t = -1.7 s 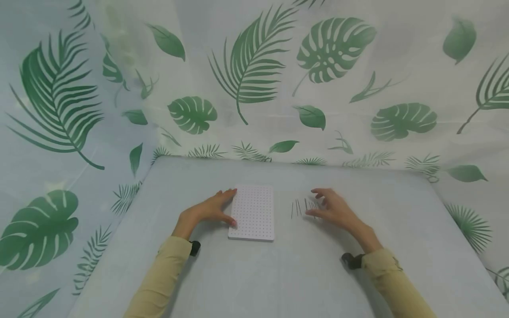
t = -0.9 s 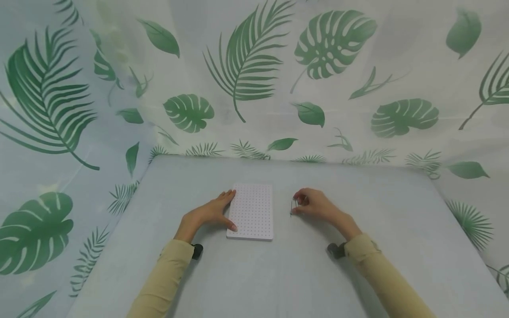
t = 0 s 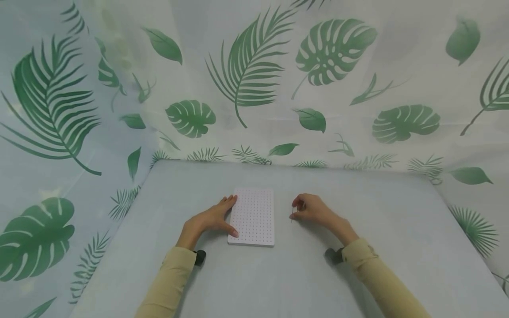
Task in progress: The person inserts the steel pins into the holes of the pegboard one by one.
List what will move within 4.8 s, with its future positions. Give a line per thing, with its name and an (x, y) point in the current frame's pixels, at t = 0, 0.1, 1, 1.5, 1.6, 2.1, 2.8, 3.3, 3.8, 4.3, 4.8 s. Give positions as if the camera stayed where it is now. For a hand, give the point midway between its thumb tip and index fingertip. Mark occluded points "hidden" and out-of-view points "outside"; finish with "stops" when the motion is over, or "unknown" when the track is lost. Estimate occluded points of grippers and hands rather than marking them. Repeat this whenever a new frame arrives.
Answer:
thin steel pin: (293, 212) (293, 212) (283, 204) (274, 199) (273, 199) (266, 197) (262, 198) stops
right hand: (300, 211) (300, 211) (293, 200) (284, 197) (282, 196) (276, 193) (271, 195) (274, 197) (286, 198) (296, 200) (305, 206)

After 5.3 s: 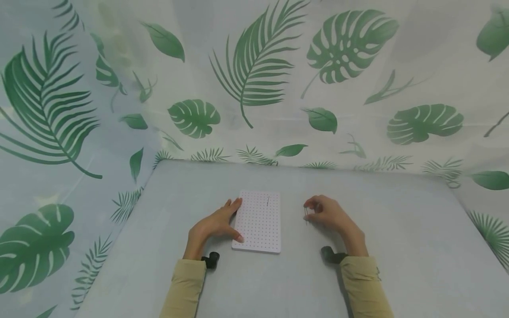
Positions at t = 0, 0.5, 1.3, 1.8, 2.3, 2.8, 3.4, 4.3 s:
thin steel pin: (305, 213) (306, 213) (300, 207) (297, 207) (289, 207) (280, 206) (272, 202) (267, 204)
right hand: (313, 212) (315, 209) (311, 204) (308, 205) (299, 205) (291, 203) (281, 199) (277, 200)

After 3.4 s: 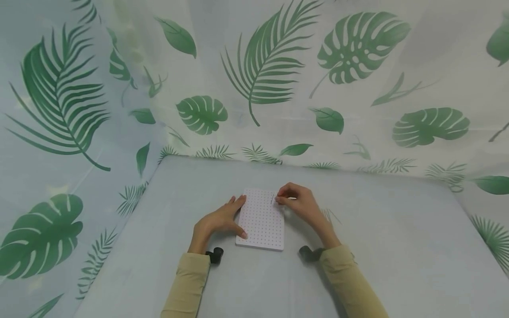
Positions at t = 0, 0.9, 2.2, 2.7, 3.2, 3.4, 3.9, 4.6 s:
right hand: (286, 198) (281, 198) (294, 203) (307, 206) (320, 210) stops

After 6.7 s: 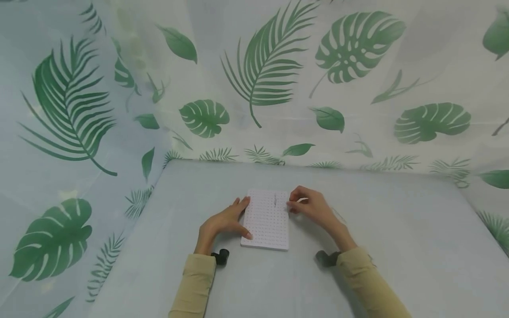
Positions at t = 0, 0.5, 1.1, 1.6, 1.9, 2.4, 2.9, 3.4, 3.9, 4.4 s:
thin steel pin: (288, 206) (279, 204) stops
right hand: (298, 203) (289, 201) (285, 204) (285, 205) (289, 206) (297, 207) (311, 207) (324, 208) (332, 211) (330, 211)

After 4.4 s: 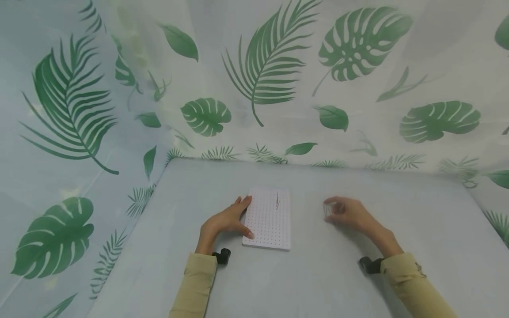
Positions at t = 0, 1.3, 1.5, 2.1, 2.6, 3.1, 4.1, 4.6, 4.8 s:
thin steel pin: (328, 211) (328, 212) (328, 211) (322, 209) (314, 207) (305, 205) (287, 205) (279, 206) (278, 207)
right hand: (333, 211) (338, 208) (338, 207) (333, 205) (324, 202) (314, 200) (297, 202) (289, 204) (288, 205)

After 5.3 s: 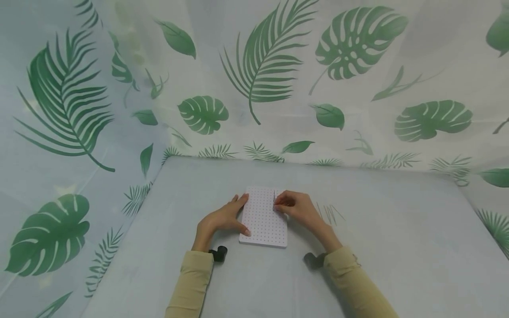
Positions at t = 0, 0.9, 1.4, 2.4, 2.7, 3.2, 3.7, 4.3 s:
right hand: (284, 206) (298, 207) (311, 208) (328, 209) (327, 210) (331, 207) (331, 205) (323, 206)

